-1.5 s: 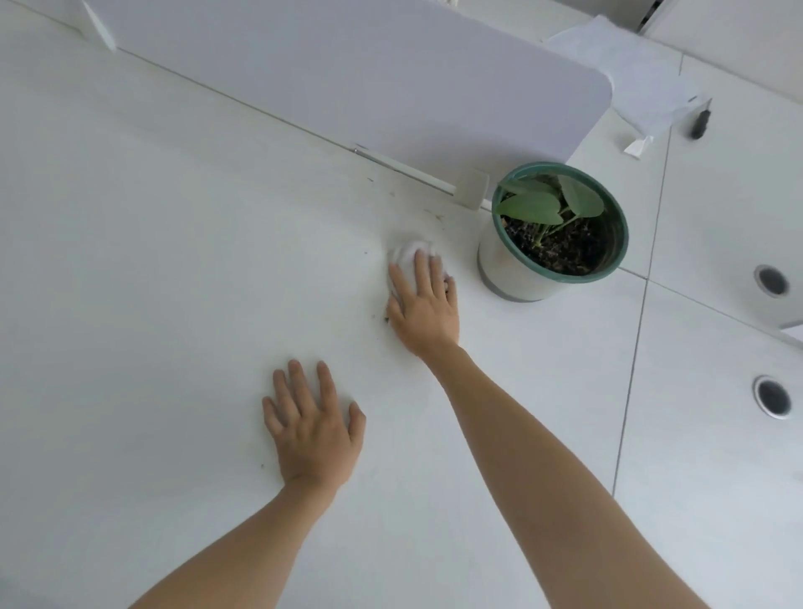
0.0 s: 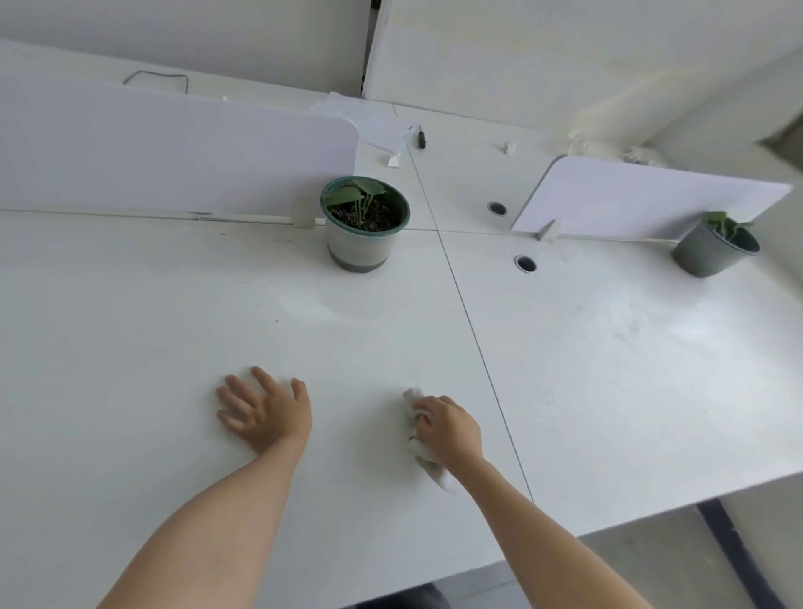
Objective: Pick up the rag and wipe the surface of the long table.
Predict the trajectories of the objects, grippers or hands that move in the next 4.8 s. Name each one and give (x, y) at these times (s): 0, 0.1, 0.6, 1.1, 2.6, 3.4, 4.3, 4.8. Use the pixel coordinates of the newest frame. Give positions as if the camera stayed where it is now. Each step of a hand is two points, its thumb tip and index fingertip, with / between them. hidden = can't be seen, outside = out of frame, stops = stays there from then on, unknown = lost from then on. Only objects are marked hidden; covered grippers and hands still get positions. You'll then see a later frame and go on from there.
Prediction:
light grey cloth rag: (424, 439) (439, 447) (427, 492) outside outside outside outside outside
left hand: (293, 383)/(252, 371) (287, 385)/(254, 374) outside/(252, 593) outside unknown
right hand: (426, 415)/(416, 408) (441, 422)/(434, 402) (426, 471)/(414, 442) outside outside outside outside outside

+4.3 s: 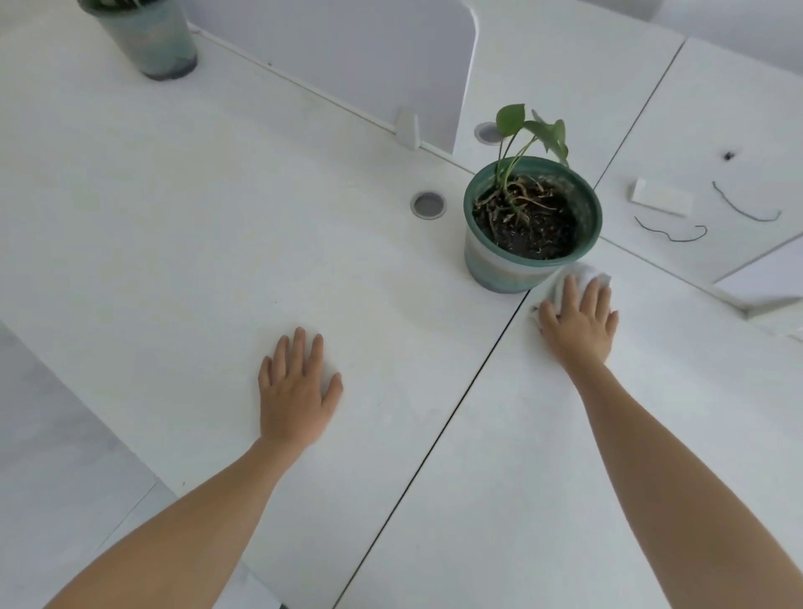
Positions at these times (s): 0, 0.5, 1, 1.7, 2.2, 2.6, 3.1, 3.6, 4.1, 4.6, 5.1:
light grey cloth rag: (575, 291) (468, 309) (416, 236) (533, 338) (417, 417) (411, 542) outside outside outside outside outside
left hand: (334, 378)/(316, 354) (331, 379)/(315, 355) (333, 378)/(316, 343) (334, 378)/(322, 351) (333, 377)/(318, 335) (307, 361)/(310, 339) outside outside outside outside outside
right hand: (549, 303)/(571, 276) (440, 328)/(456, 293) (394, 255)/(407, 228) (511, 350)/(526, 315) (417, 418)/(423, 388) (428, 511)/(410, 495) outside/(289, 576) outside outside outside outside/(5, 169)

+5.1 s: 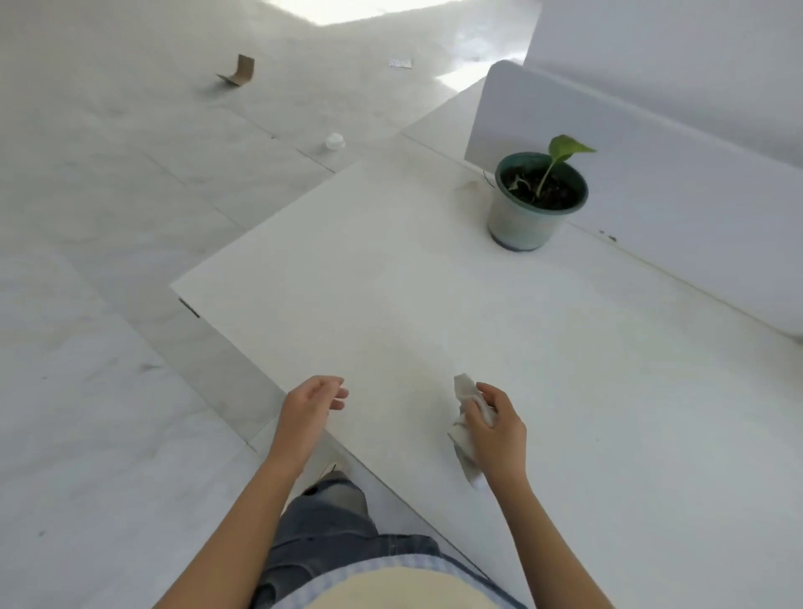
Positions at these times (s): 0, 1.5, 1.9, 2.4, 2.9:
light grey cloth rag: (468, 424) (510, 270) (464, 211) (494, 274) (527, 284)
left hand: (334, 380)/(350, 382) (385, 296)/(383, 274) (383, 297)/(383, 275) (384, 296)/(382, 276) (384, 295)/(380, 285)
right hand: (471, 400)/(470, 385) (485, 277)/(501, 264) (444, 218)/(461, 201) (478, 290)/(482, 271) (507, 288)/(528, 275)

